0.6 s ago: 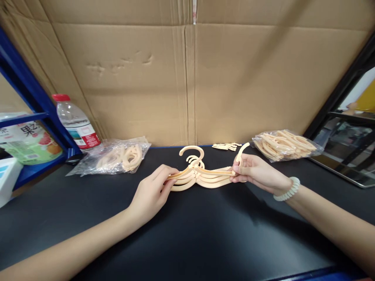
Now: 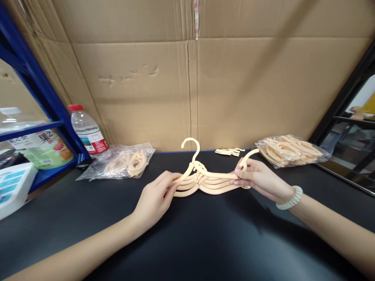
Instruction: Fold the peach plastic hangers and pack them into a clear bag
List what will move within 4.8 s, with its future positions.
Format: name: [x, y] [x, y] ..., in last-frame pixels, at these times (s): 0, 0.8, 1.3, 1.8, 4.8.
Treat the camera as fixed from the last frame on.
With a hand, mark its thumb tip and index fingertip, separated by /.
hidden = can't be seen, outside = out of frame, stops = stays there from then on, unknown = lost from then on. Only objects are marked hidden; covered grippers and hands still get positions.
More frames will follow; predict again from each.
peach plastic folding hanger: [196, 167] [195, 172] [197, 192] [198, 191] [201, 181]
left hand: [177, 184]/[183, 178] [173, 188]/[175, 188] [174, 201]/[172, 206] [176, 201]/[182, 195] [192, 213]/[200, 187]
right hand: [230, 172]/[239, 171] [252, 158]/[248, 160] [252, 189]/[254, 189] [254, 182]/[254, 183] unknown

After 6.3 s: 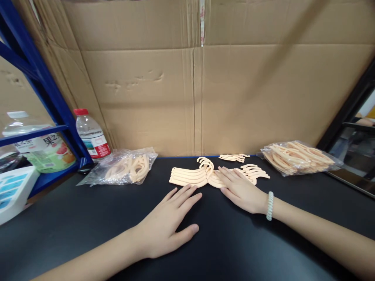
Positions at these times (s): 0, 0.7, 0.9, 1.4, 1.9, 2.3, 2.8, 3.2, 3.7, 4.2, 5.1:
peach plastic folding hanger: [208, 181] [211, 175] [212, 174] [211, 176] [211, 176] [211, 176] [211, 176] [211, 176] [211, 176] [215, 175] [226, 172]
small curved peach hanger end piece: hidden hidden hidden hidden hidden [232, 156] [227, 152] [199, 188] [181, 180] [164, 174] [167, 172]
left hand: [195, 227]/[206, 197] [199, 218]/[207, 194] [199, 217]/[207, 193] [199, 218]/[210, 200] [201, 219]/[213, 214] [200, 218]/[212, 214] [199, 216]/[213, 210] [207, 199]/[204, 198] [191, 182]/[187, 190] [180, 174]/[179, 178] [179, 179]/[176, 182]
right hand: [222, 188]/[214, 173] [222, 184]/[216, 168] [222, 184]/[216, 168] [228, 173]/[223, 164] [233, 167]/[230, 163] [234, 166]/[231, 160] [241, 151]/[228, 151] [221, 205]/[203, 187] [228, 182]/[221, 177] [227, 179]/[228, 181] [233, 177]/[230, 175]

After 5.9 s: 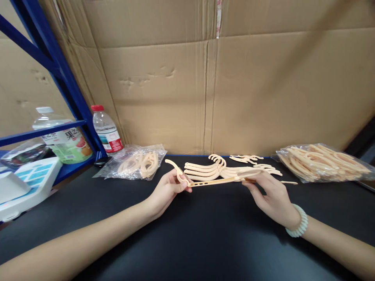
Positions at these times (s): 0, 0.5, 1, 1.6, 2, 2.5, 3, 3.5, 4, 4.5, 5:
peach plastic folding hanger: [238, 178] [237, 179] [236, 170] [227, 173] [226, 187] [222, 184] stops
small curved peach hanger end piece: [178, 171] [178, 173] [173, 176] [171, 196] [167, 213] [167, 190] stops
left hand: [192, 183]/[185, 182] [191, 186]/[183, 183] [193, 180]/[185, 182] [215, 255]/[242, 247] [216, 249]/[227, 209] [217, 246]/[217, 201] [217, 254]/[235, 225] [216, 251]/[232, 222] [216, 253]/[231, 224] [216, 250]/[232, 220] [215, 252]/[231, 226]
right hand: [248, 182]/[244, 182] [246, 184]/[240, 182] [245, 179]/[240, 171] [237, 186]/[232, 184] [236, 195]/[235, 192] [234, 197]/[228, 181] [230, 220]/[232, 224] [232, 219]/[226, 222] [229, 218]/[227, 223] [232, 213]/[226, 218] [270, 157]/[259, 154]

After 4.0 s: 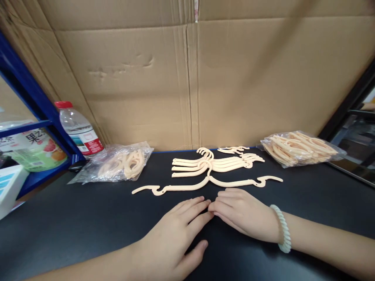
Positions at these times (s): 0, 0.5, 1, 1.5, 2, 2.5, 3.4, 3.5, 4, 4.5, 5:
peach plastic folding hanger: [209, 167] [209, 167] [209, 167] [209, 167] [209, 167] [209, 167] [209, 167] [209, 167] [209, 167] [209, 167] [223, 142]
small curved peach hanger end piece: hidden hidden hidden hidden hidden hidden [234, 157] [221, 173] [183, 195] [183, 197] [177, 200]
left hand: [202, 246]/[217, 216] [202, 243]/[218, 211] [201, 245]/[217, 218] [201, 247]/[218, 220] [201, 247]/[218, 220] [201, 248]/[218, 222] [204, 237]/[212, 200] [206, 222]/[209, 196] [195, 194]/[195, 209] [205, 209]/[196, 211] [203, 211]/[200, 215]
right hand: [215, 210]/[214, 215] [217, 205]/[212, 210] [254, 148]/[244, 145] [258, 153]/[245, 151] [255, 150]/[245, 152] [254, 138]/[247, 139] [239, 157]/[236, 157] [229, 168]/[227, 165] [218, 181]/[216, 182] [224, 172]/[225, 172] [234, 150]/[233, 148]

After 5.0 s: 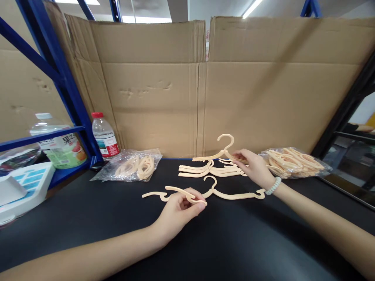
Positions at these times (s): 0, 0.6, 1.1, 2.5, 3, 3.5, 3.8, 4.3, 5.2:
peach plastic folding hanger: [225, 152] [232, 185] [229, 190] [226, 198] [225, 178] [220, 184] [219, 192] [216, 192] [217, 189]
small curved peach hanger end piece: [187, 195] [164, 195] [163, 196] [159, 198] [158, 200] [166, 205] [161, 203] [162, 197] [164, 188]
left hand: [208, 205]/[205, 209] [180, 199]/[176, 202] [178, 198]/[174, 201] [177, 207]/[167, 207] [179, 198]/[169, 203] outside/[223, 272] [192, 258]/[204, 222] [190, 247]/[199, 212] [186, 217]/[190, 191]
right hand: [234, 160]/[233, 158] [241, 193]/[236, 190] [240, 196]/[235, 196] [239, 206]/[231, 202] [236, 196]/[234, 192] [233, 198]/[230, 199] [235, 200]/[230, 204] [235, 198]/[227, 195] [257, 193]/[249, 186]

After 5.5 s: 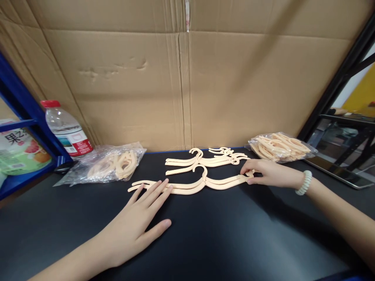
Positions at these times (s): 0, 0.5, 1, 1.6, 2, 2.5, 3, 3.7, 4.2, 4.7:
small curved peach hanger end piece: hidden hidden hidden hidden hidden hidden [226, 151] [224, 149] [219, 151] [184, 207]
left hand: [170, 219]/[175, 188] [170, 241]/[190, 211] [169, 243]/[190, 218] [169, 241]/[190, 217] [168, 240]/[189, 218] [185, 227]/[187, 228] [184, 222]/[186, 226] [184, 224]/[187, 226] [188, 227]/[198, 219] [190, 210]/[195, 197]
right hand: [245, 180]/[243, 178] [248, 172]/[244, 170] [256, 168]/[252, 169] [253, 169]/[252, 171] [252, 170]/[251, 172] [239, 150]/[234, 151] [226, 150]/[227, 149] [227, 148]/[228, 149] [226, 154]/[229, 154] [199, 194]/[201, 193]

